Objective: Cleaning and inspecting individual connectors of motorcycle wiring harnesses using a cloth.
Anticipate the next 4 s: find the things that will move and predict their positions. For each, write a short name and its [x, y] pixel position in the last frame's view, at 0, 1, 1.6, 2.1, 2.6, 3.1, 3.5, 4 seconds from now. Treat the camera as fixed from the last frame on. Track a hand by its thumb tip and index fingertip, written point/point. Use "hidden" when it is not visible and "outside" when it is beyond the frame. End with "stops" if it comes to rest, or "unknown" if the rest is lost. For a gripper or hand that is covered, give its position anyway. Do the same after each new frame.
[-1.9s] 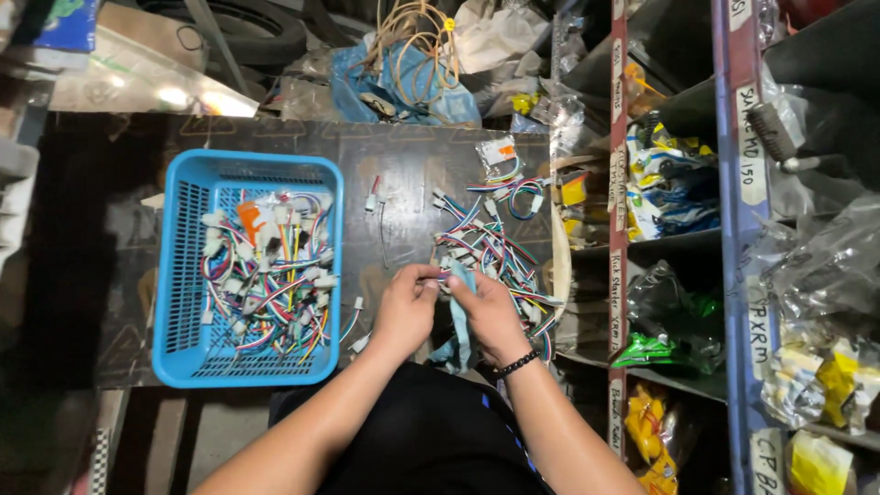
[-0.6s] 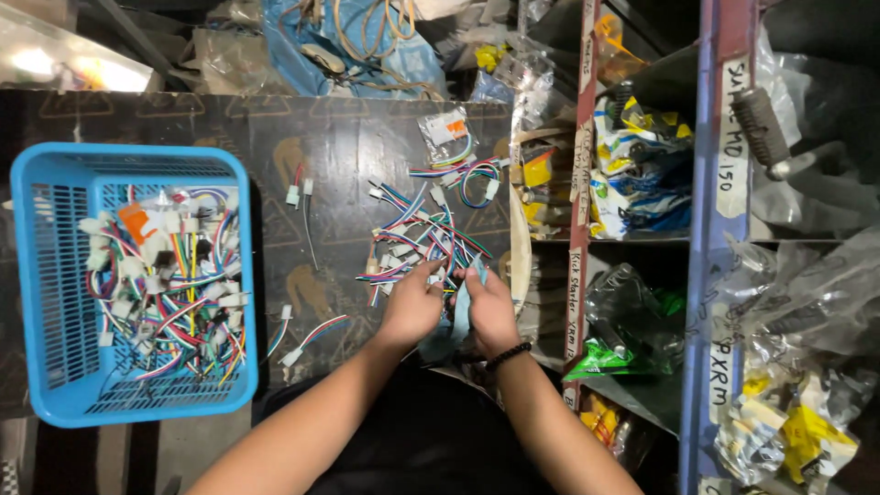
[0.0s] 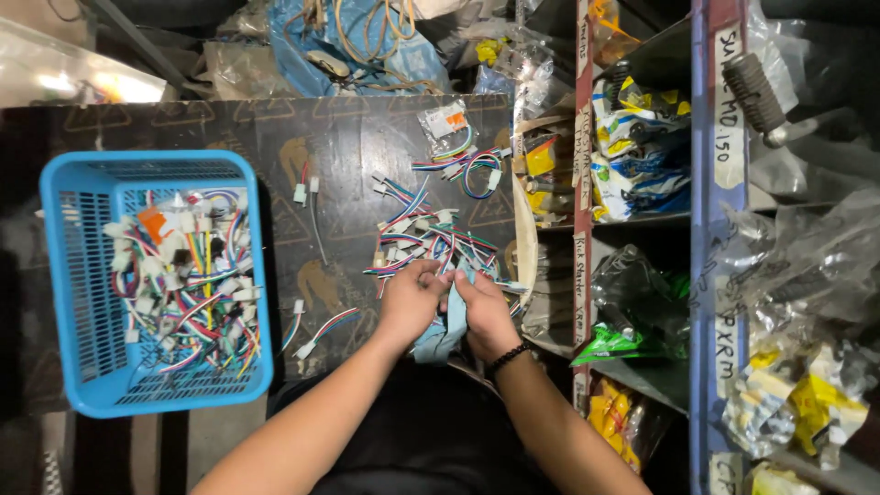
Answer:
light blue cloth: [445, 327] [331, 334] [329, 341] [343, 348] [361, 341] [313, 360] [313, 341] [313, 338]
multicolored wire harness with white connectors: [448, 258] [322, 320] [297, 306] [303, 311] [282, 304] [303, 309] [296, 315] [281, 312]
left hand: [449, 282]/[442, 273] [314, 337]/[324, 323] [299, 324]/[299, 295] [271, 304]/[277, 297] [260, 313]/[273, 304] [309, 326]/[323, 308] [299, 332]/[312, 324] [273, 335]/[278, 315]
right hand: [459, 272]/[446, 276] [328, 299]/[351, 279] [313, 331]/[331, 302] [333, 317]/[334, 315] [362, 297]/[361, 294] [302, 316]/[297, 302] [292, 319]/[297, 305] [322, 276]/[317, 273]

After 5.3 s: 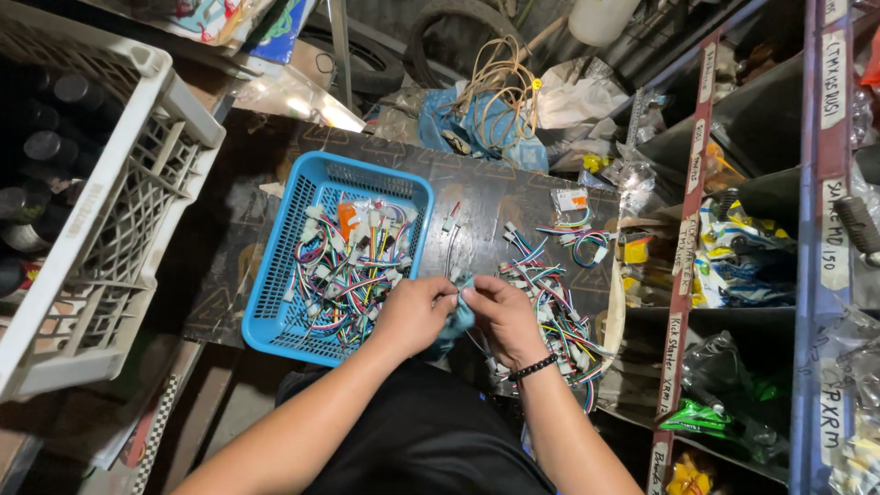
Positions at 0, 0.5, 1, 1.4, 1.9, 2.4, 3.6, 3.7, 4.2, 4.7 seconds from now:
light blue cloth: [457, 316] [471, 326] [469, 322] [468, 322] [465, 315] [466, 315] [473, 313] [470, 317] [470, 321] [483, 326]
right hand: [466, 293]/[468, 283] [465, 306]/[470, 300] [466, 313]/[468, 308] [464, 312]/[468, 303] [461, 308]/[464, 296] [460, 307]/[460, 294] [472, 293]/[473, 295] [468, 296]/[469, 294] [465, 303]/[465, 300] [503, 289]/[498, 292]

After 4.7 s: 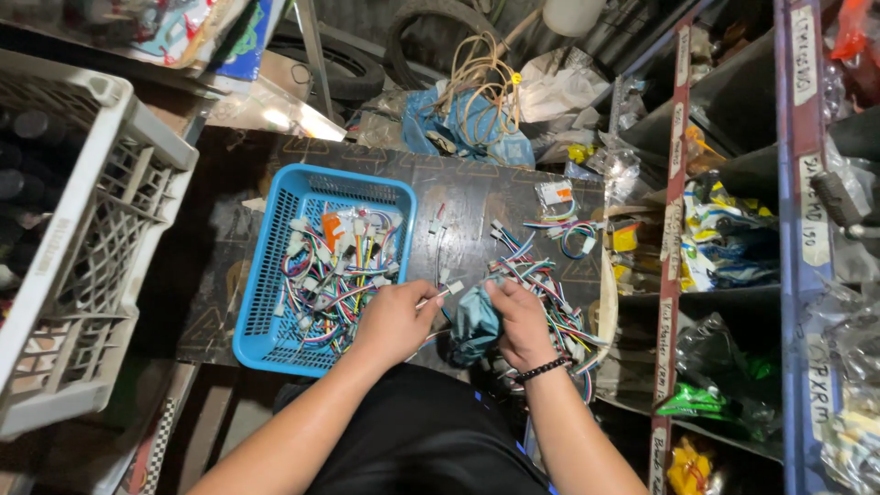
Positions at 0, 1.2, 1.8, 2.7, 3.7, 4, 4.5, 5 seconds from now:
light blue cloth: [473, 323] [471, 307] [469, 309] [468, 310] [466, 309] stops
right hand: [489, 284]/[486, 287] [485, 271]/[465, 271] [466, 282]/[463, 277] [466, 288]/[463, 288] [455, 299]/[455, 295] stops

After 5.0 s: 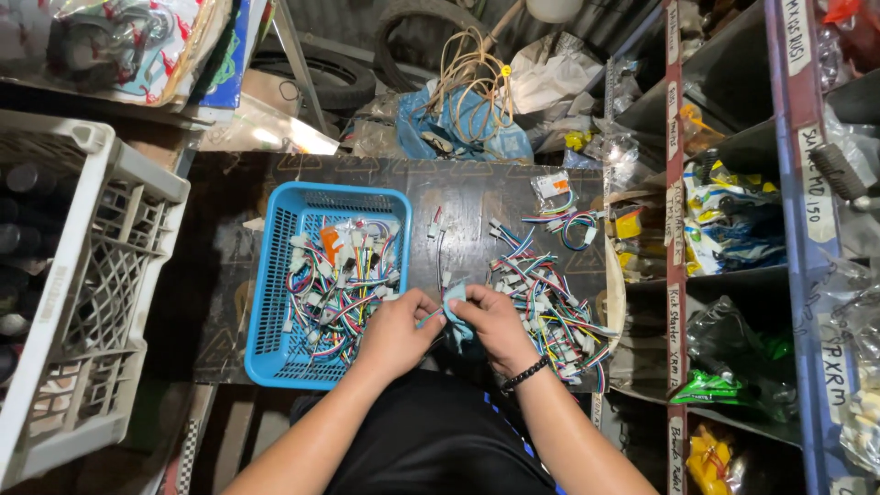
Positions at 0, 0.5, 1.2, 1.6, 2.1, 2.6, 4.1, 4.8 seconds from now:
light blue cloth: [458, 311] [459, 320] [454, 323] [452, 335] [453, 316] [450, 315] [458, 315] [451, 326]
multicolored wire harness with white connectors: [436, 312] [439, 310] [439, 314] [436, 313] [435, 306] [438, 287] [446, 304] [440, 309]
left hand: [438, 321]/[432, 316] [434, 318]/[434, 319] [435, 322]/[434, 325] [434, 322]/[431, 318] [433, 317]/[431, 311] [425, 306]/[426, 311] [436, 319]/[433, 326] [429, 320]/[430, 330]
right hand: [450, 303]/[449, 298] [452, 301]/[449, 295] [451, 311]/[448, 306] [450, 307]/[449, 311] [449, 299]/[449, 295] [456, 286]/[453, 284] [476, 275]/[474, 278] [462, 285]/[465, 294]

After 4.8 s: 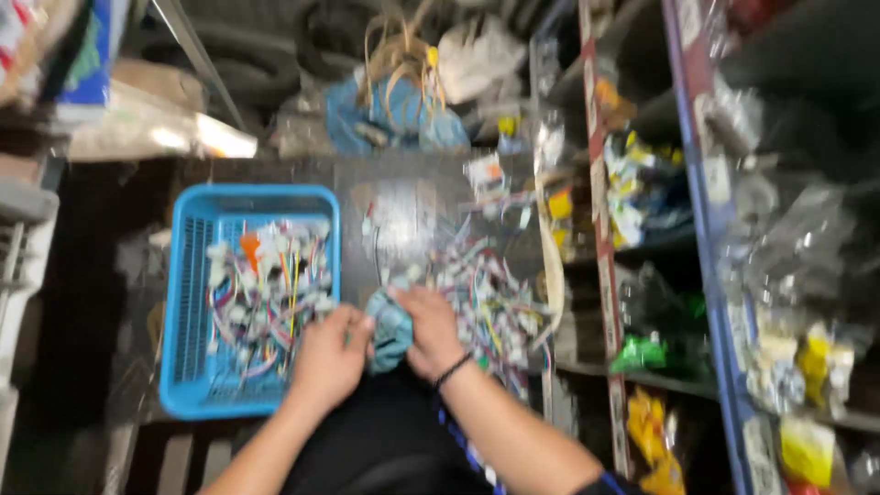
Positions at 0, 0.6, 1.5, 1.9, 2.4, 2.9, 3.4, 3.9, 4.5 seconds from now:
light blue cloth: [388, 330] [386, 318] [373, 328] [378, 329] [376, 333] [352, 321] [358, 327] [441, 334] [481, 324]
multicolored wire harness with white connectors: [375, 313] [376, 312] [381, 302] [382, 306] [376, 303] [329, 293] hidden hidden hidden
left hand: [364, 327]/[367, 336] [376, 327]/[372, 340] [363, 325]/[361, 332] [365, 332]/[363, 344] [362, 334]/[362, 342] [327, 328]/[327, 331] [344, 319]/[337, 312] [423, 314]/[417, 308] [475, 295]/[470, 289]
right hand: [396, 288]/[400, 296] [388, 309]/[382, 300] [376, 316]/[365, 321] [377, 319]/[369, 321] [367, 309]/[378, 327] [354, 298]/[358, 313] [367, 304]/[374, 320] [455, 297]/[452, 305] [490, 289]/[486, 283]

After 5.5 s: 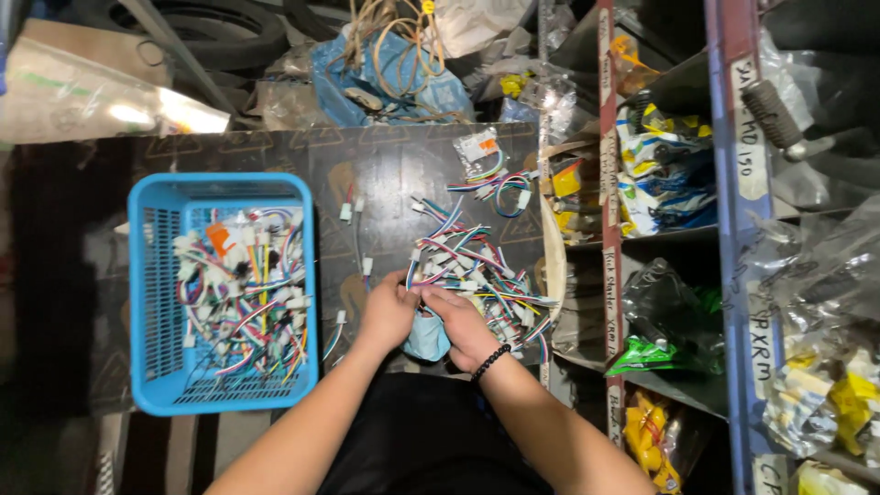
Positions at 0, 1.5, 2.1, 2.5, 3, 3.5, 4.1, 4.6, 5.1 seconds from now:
light blue cloth: [428, 336] [370, 316] [355, 322] [336, 322] [330, 329] [360, 311] [310, 338] [354, 325] [307, 342]
multicolored wire harness with white connector: [413, 271] [319, 305] [330, 325] [322, 328] [325, 345] [336, 330] [324, 350] [329, 318] [330, 350]
left hand: [414, 292]/[408, 279] [321, 323]/[336, 340] [325, 346]/[326, 359] [312, 352]/[305, 358] [336, 353]/[335, 356] [335, 347]/[349, 363] [333, 352]/[342, 370] [317, 334]/[343, 333] [334, 346]/[347, 372]
right hand: [421, 292]/[414, 288] [378, 287]/[373, 282] [360, 315]/[350, 297] [350, 308]/[340, 302] [346, 310]/[335, 317] [389, 290]/[371, 296] [321, 328]/[315, 336] [362, 306]/[352, 314] [328, 322]/[317, 344]

